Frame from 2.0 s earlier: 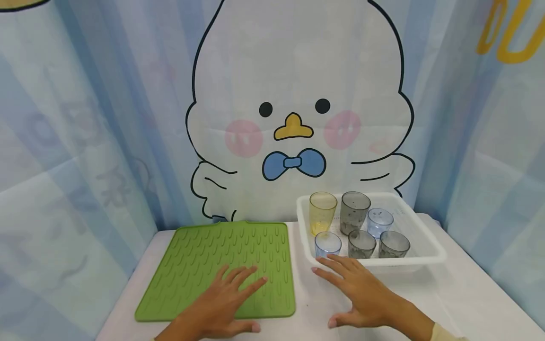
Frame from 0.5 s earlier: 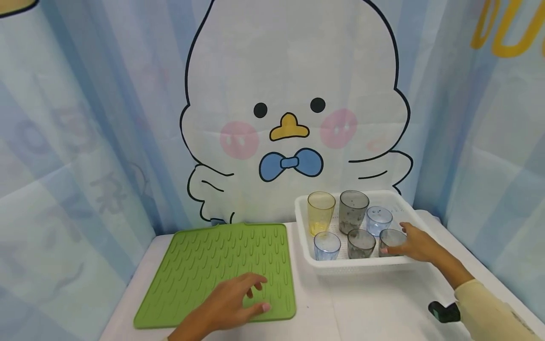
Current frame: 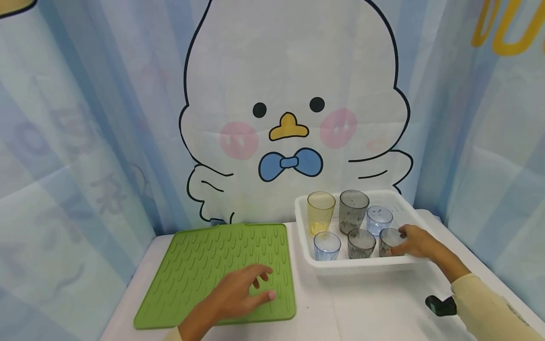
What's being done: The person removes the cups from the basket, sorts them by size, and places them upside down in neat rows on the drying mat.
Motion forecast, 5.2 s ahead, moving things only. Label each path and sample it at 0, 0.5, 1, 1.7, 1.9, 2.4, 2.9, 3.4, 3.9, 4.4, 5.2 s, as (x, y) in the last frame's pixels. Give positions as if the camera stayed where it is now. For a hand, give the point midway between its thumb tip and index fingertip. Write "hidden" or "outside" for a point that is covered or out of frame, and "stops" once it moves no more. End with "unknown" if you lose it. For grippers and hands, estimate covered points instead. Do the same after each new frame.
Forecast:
small gray transparent cup: (392, 243) (392, 240) (392, 236) (364, 251) (356, 258) (338, 276) (332, 281) (321, 280) (320, 282) (319, 288) (320, 291)
left hand: (276, 281) (291, 270) (300, 263) (309, 257) (314, 258) (329, 276) (330, 281) (321, 279) (318, 281) (317, 288) (316, 287)
right hand: (393, 240) (392, 237) (390, 232) (361, 247) (353, 254) (335, 274) (327, 281) (325, 282) (312, 289) (317, 294) (323, 290)

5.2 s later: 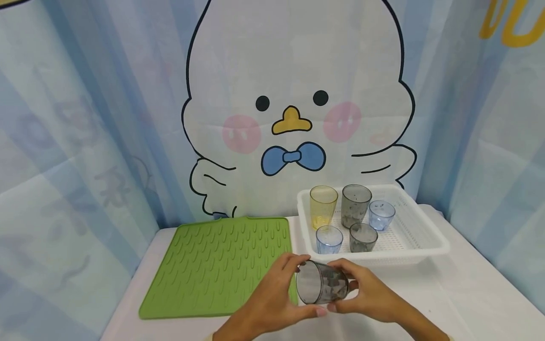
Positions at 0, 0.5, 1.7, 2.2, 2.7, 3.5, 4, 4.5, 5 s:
small gray transparent cup: (322, 282) (320, 279) (306, 285) (307, 287) (295, 282) (251, 263) (231, 241) (219, 235) (209, 229)
left hand: (318, 280) (311, 276) (290, 293) (232, 294) (183, 294) (166, 303) stops
right hand: (325, 283) (329, 274) (314, 275) (311, 278) (299, 273) (250, 252) (230, 232) (218, 226) (209, 221)

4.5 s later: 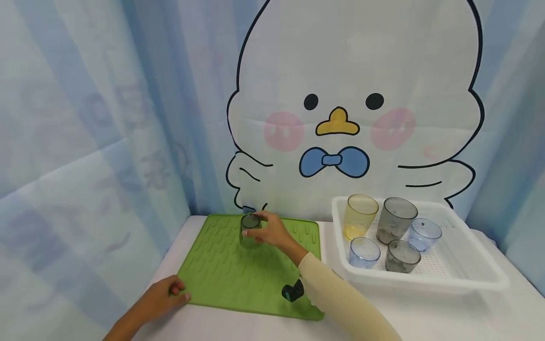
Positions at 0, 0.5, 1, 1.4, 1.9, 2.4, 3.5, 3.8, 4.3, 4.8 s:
small gray transparent cup: (250, 231) (240, 223) (234, 221) stops
right hand: (250, 222) (241, 215) (234, 213) (237, 212) (242, 210) (262, 209) (337, 265) (363, 264) (403, 238) (408, 246)

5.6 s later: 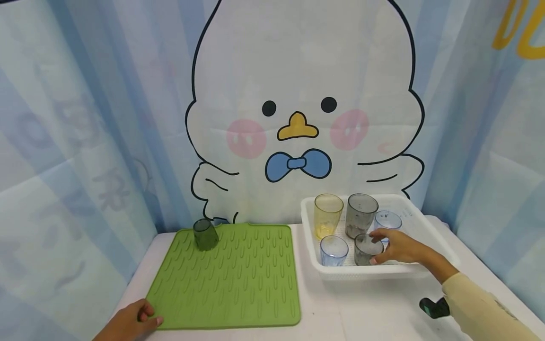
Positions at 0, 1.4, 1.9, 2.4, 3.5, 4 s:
small gray transparent cup: (368, 250) (360, 245) (325, 287) (301, 319) (287, 324) (283, 318)
left hand: (163, 315) (210, 302) (250, 302) (275, 317) (283, 319) (282, 310)
right hand: (370, 248) (362, 243) (328, 284) (306, 312) (292, 316) (285, 315)

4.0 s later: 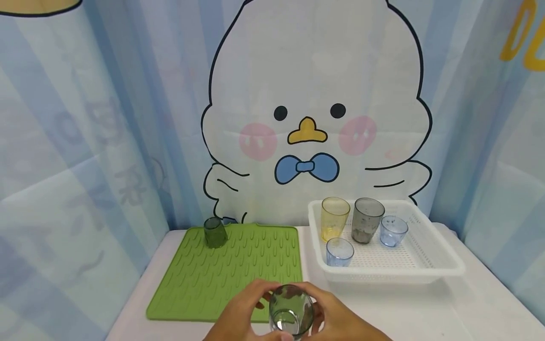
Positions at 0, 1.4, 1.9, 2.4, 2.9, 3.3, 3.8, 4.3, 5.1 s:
small gray transparent cup: (290, 311) (284, 307) (288, 310) (284, 313) (283, 312) (280, 314) (274, 318) (277, 307) (264, 271)
left hand: (289, 304) (278, 296) (278, 305) (276, 312) (276, 311) (271, 315) unknown
right hand: (292, 309) (296, 311) (302, 304) (298, 301) (297, 304) (291, 304) (285, 307) (284, 295) (266, 259)

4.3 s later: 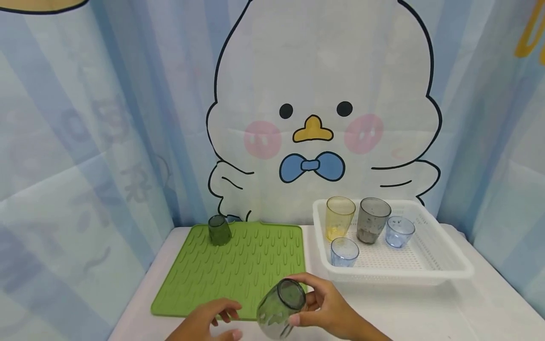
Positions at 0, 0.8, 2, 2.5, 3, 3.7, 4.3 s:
small gray transparent cup: (281, 307) (268, 270) (246, 233) (244, 228) stops
left hand: (242, 313) (192, 298) (184, 302) stops
right hand: (288, 295) (270, 258) (246, 225) (246, 221) (244, 220) (246, 220) (249, 221)

